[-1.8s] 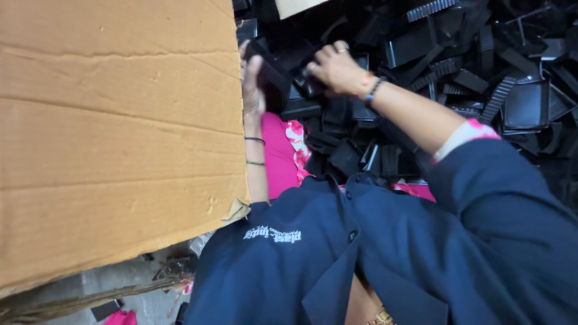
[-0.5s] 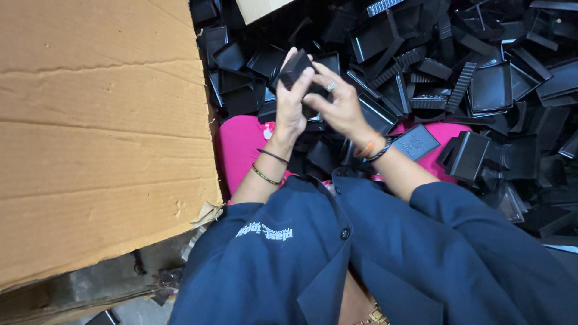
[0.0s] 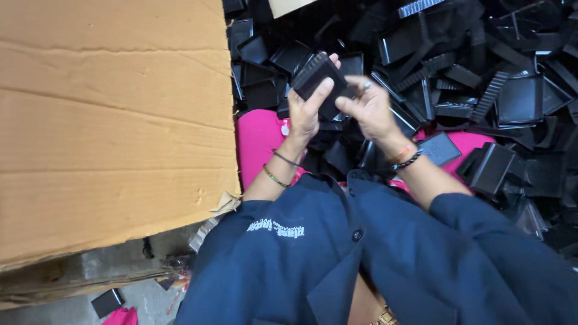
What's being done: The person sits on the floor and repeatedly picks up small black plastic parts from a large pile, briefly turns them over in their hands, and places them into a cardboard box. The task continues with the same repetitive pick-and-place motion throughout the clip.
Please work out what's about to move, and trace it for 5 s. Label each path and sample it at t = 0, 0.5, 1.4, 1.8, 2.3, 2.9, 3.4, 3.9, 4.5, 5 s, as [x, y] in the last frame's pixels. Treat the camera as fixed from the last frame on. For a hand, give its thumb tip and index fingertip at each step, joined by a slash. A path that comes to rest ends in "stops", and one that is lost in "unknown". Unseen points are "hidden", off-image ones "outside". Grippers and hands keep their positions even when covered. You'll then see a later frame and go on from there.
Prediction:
black plastic case tray: [258, 94] [258, 94] [265, 93] [266, 86] [309, 86] [319, 93] [316, 108] hidden hidden hidden
black plastic case lid: hidden hidden [371, 81] [366, 79] [320, 83] [324, 89] [319, 103] hidden hidden hidden
black plastic case tray: hidden hidden hidden hidden hidden hidden hidden [303, 74] [305, 58] [343, 70]
black plastic case lid: hidden hidden hidden hidden hidden hidden hidden hidden [422, 48] [387, 58]
left hand: [326, 82]/[318, 54] [259, 67]/[243, 48] [266, 80]/[261, 64] [261, 82]/[257, 58] [282, 58]/[312, 52] [285, 57]/[320, 56] [273, 79]/[297, 82] [293, 75]/[290, 59] [306, 66]/[299, 51] [339, 61]/[343, 53]

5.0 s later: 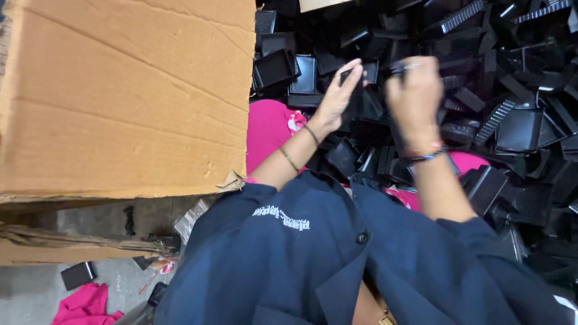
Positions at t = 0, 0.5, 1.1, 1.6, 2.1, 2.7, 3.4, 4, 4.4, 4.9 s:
black plastic case tray: [354, 77] [343, 91] [332, 100] [323, 112] hidden hidden hidden hidden hidden hidden
black plastic case lid: [399, 72] [355, 89] [337, 99] [327, 110] hidden hidden hidden hidden hidden hidden
black plastic case tray: hidden hidden hidden hidden hidden [380, 28] [336, 69] [326, 94] [338, 96] [331, 96]
black plastic case lid: hidden hidden hidden hidden hidden [433, 108] [419, 82] [353, 91] [344, 94] [334, 99]
left hand: [352, 68]/[357, 61] [323, 63]/[344, 58] [310, 66]/[338, 72] [287, 82]/[312, 88] [297, 66]/[293, 62] [380, 46]/[397, 21] [324, 43]/[347, 54] [303, 64]/[335, 64] [314, 69]/[342, 61] [340, 95]/[335, 67]
right hand: [397, 79]/[404, 68] [349, 101]/[357, 77] [332, 117]/[347, 87] [337, 126]/[342, 99] [360, 29]/[362, 23] [444, 106]/[445, 88] [414, 96]/[425, 78] [342, 110]/[359, 85] [335, 118]/[349, 90] [339, 111]/[344, 91]

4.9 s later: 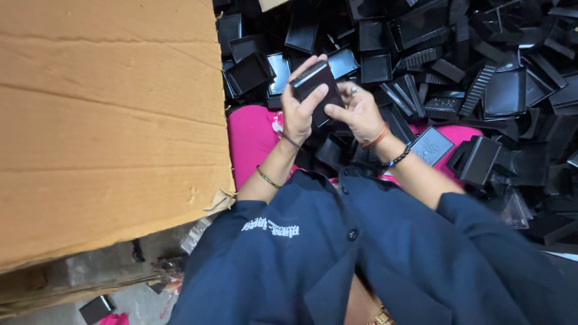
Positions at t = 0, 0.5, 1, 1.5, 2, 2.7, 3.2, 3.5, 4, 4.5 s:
black plastic case tray: [248, 74] [248, 74] [238, 53] [297, 62] [308, 76] [309, 83] hidden hidden hidden hidden
black plastic case lid: hidden hidden [290, 36] [321, 57] [314, 71] [307, 81] hidden hidden hidden hidden
black plastic case tray: hidden hidden hidden hidden hidden hidden hidden hidden [296, 20] [295, 62]
black plastic case lid: hidden hidden hidden hidden hidden hidden hidden [369, 32] [398, 88] [359, 69]
left hand: [323, 87]/[313, 59] [252, 58]/[242, 36] [258, 53]/[253, 43] [306, 58]/[302, 36] [277, 61]/[298, 42] [310, 86]/[294, 60] [266, 70]/[265, 65] [297, 71]/[294, 64] [320, 23]/outside [269, 34]/[294, 23]
right hand: [325, 103]/[326, 82] [272, 18]/[273, 14] [301, 43]/[301, 37] [337, 75]/[333, 60] [314, 99]/[321, 75] [315, 99]/[316, 75] [320, 11]/outside [343, 44]/[359, 29] [406, 96]/[410, 74] [362, 85]/[368, 59]

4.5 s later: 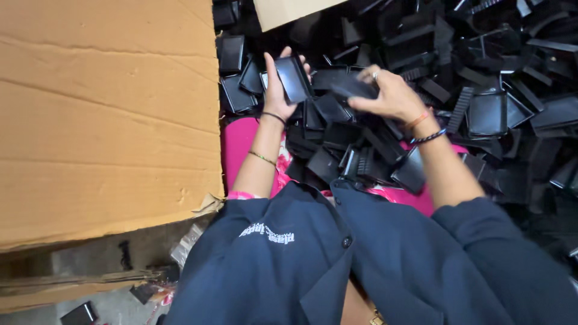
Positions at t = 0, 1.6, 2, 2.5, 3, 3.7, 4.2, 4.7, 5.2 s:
black plastic case tray: hidden [332, 81] [332, 81] [338, 68] [313, 94] [304, 100] [328, 57] hidden hidden
black plastic case lid: [360, 86] [360, 86] [355, 92] [387, 105] [330, 91] [310, 98] [334, 57] hidden hidden
left hand: [268, 53]/[293, 44] [290, 80]/[285, 76] [335, 70]/[345, 54] [337, 90]/[341, 71] [302, 72]/[318, 73] [282, 69]/[313, 72] [255, 80]/[268, 75] [281, 72]/[275, 65] [307, 58]/[306, 51]
right hand: [354, 103]/[361, 79] [341, 32]/[350, 15] [358, 91]/[365, 68] [389, 134]/[389, 113] [323, 108]/[338, 77] [313, 128]/[325, 96] [326, 95]/[333, 65] unknown

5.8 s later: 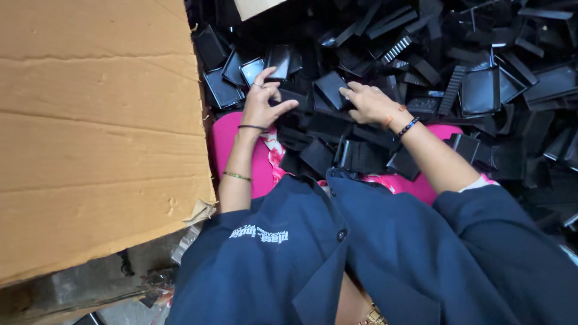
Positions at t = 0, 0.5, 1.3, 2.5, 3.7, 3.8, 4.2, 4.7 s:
black plastic case lid: [332, 90] [310, 88] [297, 105] hidden hidden hidden hidden hidden
black plastic case tray: hidden hidden hidden hidden [287, 74] [283, 74] [241, 97] [246, 103]
embossed black plastic case lid: hidden hidden hidden hidden [309, 78] [325, 71] [393, 80] [393, 80]
black plastic case lid: hidden hidden hidden hidden hidden hidden [288, 57] [281, 46]
left hand: [294, 102]/[276, 102] [284, 89]/[273, 102] [262, 78]/[287, 75] [261, 61]/[254, 63] [269, 62]/[297, 62] [264, 59]/[292, 62] [214, 78]/[228, 66] [212, 86]/[236, 72]
right hand: [349, 108]/[341, 88] [311, 109]/[317, 79] [294, 126]/[298, 95] [301, 11]/[318, 4] [309, 98]/[322, 70] [320, 89]/[332, 62] [306, 54]/[319, 38] [274, 65]/[293, 44]

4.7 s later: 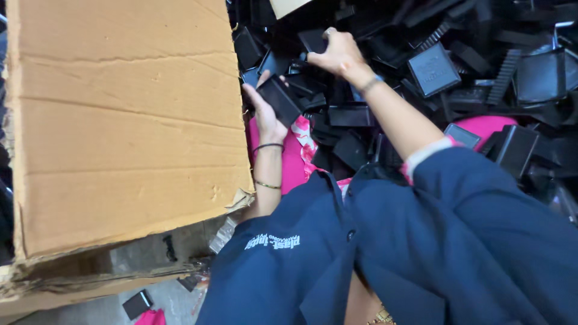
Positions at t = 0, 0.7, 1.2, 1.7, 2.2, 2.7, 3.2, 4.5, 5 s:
black plastic case tray: [279, 100] [317, 84] [313, 38] hidden hidden hidden hidden hidden hidden
embossed black plastic case lid: [433, 70] [433, 70] [433, 70] [433, 70] [433, 68] [363, 71] [345, 80] hidden hidden
black plastic case lid: [313, 42] [324, 86] [319, 35] hidden hidden hidden hidden hidden hidden
left hand: [247, 84]/[269, 70] [319, 75]/[311, 58] [313, 78]/[306, 62] [279, 88]/[279, 84] [345, 75]/[333, 65] [337, 67]/[344, 49] [320, 70]/[331, 56] [322, 70]/[316, 72] [359, 80]/[347, 66]
right hand: [307, 61]/[326, 39] [331, 105]/[333, 73] [346, 53]/[355, 20] unknown

